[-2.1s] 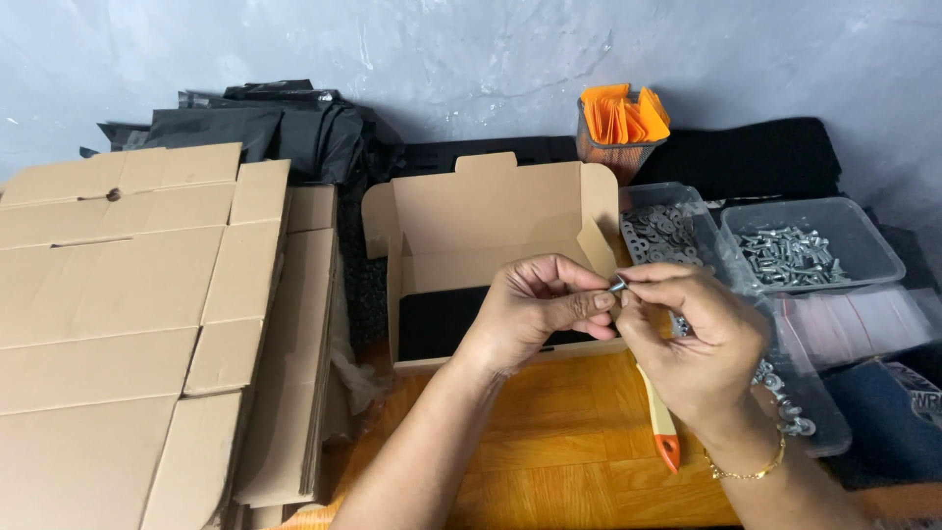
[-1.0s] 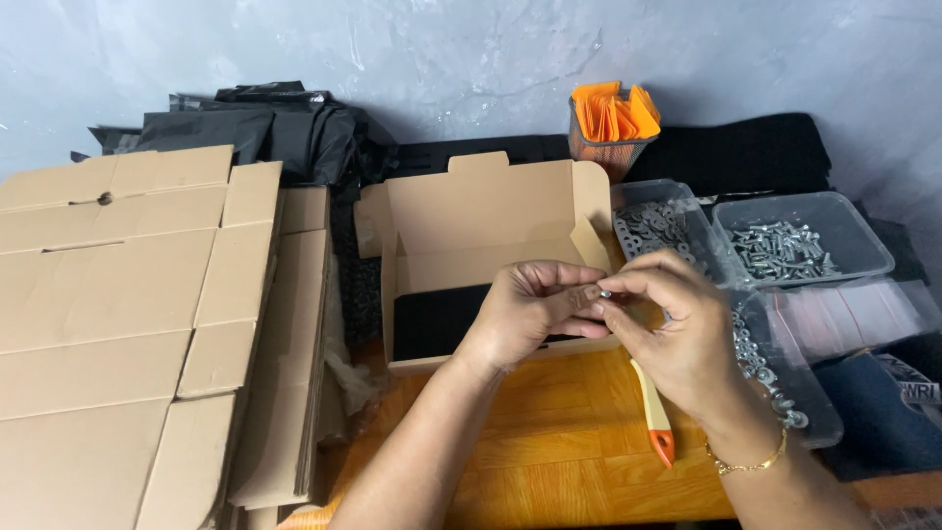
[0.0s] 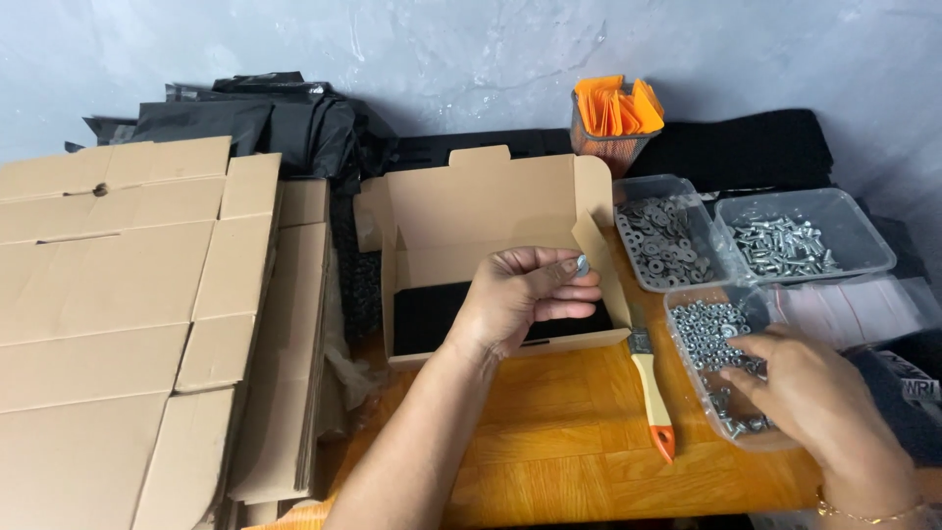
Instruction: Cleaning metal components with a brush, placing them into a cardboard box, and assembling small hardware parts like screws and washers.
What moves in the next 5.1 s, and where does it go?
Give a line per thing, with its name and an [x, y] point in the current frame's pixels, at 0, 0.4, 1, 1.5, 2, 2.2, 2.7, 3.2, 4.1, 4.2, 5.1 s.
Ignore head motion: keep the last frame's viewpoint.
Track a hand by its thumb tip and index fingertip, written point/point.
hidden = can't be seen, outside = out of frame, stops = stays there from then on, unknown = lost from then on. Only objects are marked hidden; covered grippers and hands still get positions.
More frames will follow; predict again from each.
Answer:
silver bolt with washer: [581, 265] [580, 264] [581, 263] [579, 263] [580, 263] [579, 265] [577, 262] [558, 247] [531, 240] [536, 243] [539, 242]
small silver hex nut: hidden hidden hidden hidden hidden hidden [703, 308] [568, 243] [538, 233] [541, 241] [544, 239]
left hand: [574, 265]/[583, 262] [571, 264]/[580, 258] [573, 265]/[578, 258] [571, 265]/[578, 259] [573, 267]/[579, 259] [574, 266]/[579, 259] [570, 264]/[577, 257] [550, 247]/[561, 248] [532, 236]/[536, 236] [534, 241]/[538, 240] [536, 243]/[544, 243]
right hand: [727, 383]/[732, 347] [712, 375]/[718, 346] [717, 358]/[718, 357] [723, 361]/[718, 362] [712, 364]/[705, 360] [713, 365]/[713, 370] [711, 318]/[698, 299] [565, 246]/[567, 237] [540, 242]/[529, 228] [540, 246]/[530, 237] [541, 247]/[540, 232]

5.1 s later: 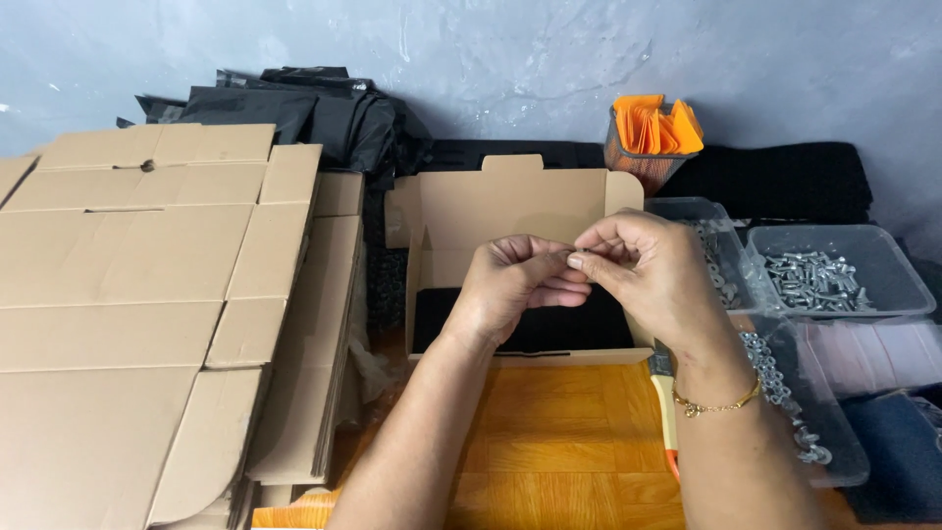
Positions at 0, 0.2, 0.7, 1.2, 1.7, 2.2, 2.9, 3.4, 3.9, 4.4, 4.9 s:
right hand: [575, 259]/[576, 244] [574, 270]/[573, 252] [579, 272]/[571, 262] [575, 263]/[572, 264] [572, 264]/[569, 244] [576, 262]/[570, 255] [565, 259]/[572, 246] [565, 266]/[569, 255] [565, 263]/[570, 254] [571, 254]/[581, 257] [563, 249]/[576, 245]

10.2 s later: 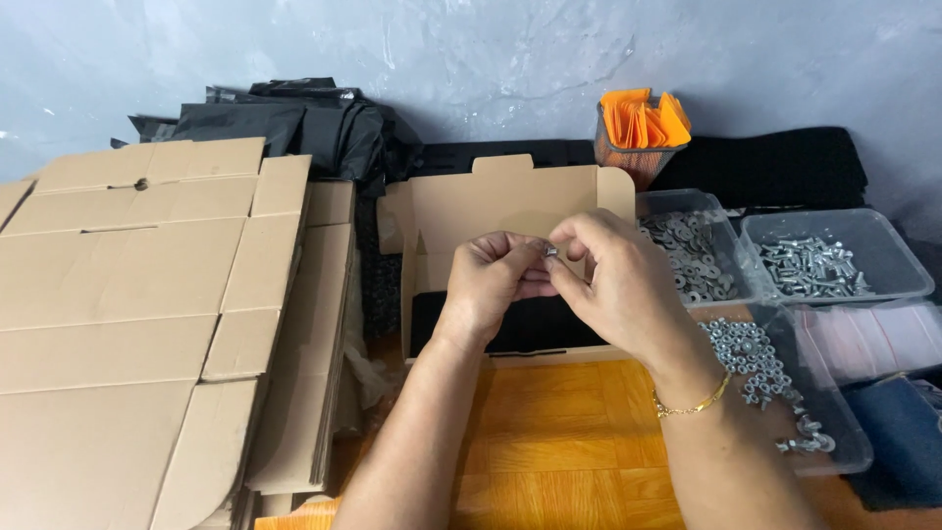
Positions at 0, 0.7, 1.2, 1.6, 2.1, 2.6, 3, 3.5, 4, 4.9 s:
left hand: [543, 242]/[549, 252] [543, 239]/[556, 250] [548, 243]/[560, 252] [547, 242]/[557, 253] [543, 234]/[555, 240] [545, 236]/[557, 233] [546, 235]/[558, 229] [550, 238]/[562, 233] [546, 233]/[557, 238] [545, 230]/[552, 239]
right hand: [545, 260]/[552, 240] [556, 248]/[566, 254] [558, 243]/[561, 242] [558, 240]/[564, 240] [562, 233]/[564, 235] [565, 227]/[565, 234] [566, 240]/[564, 230] [565, 220]/[563, 238] [561, 229]/[571, 237] [552, 243]/[560, 230]

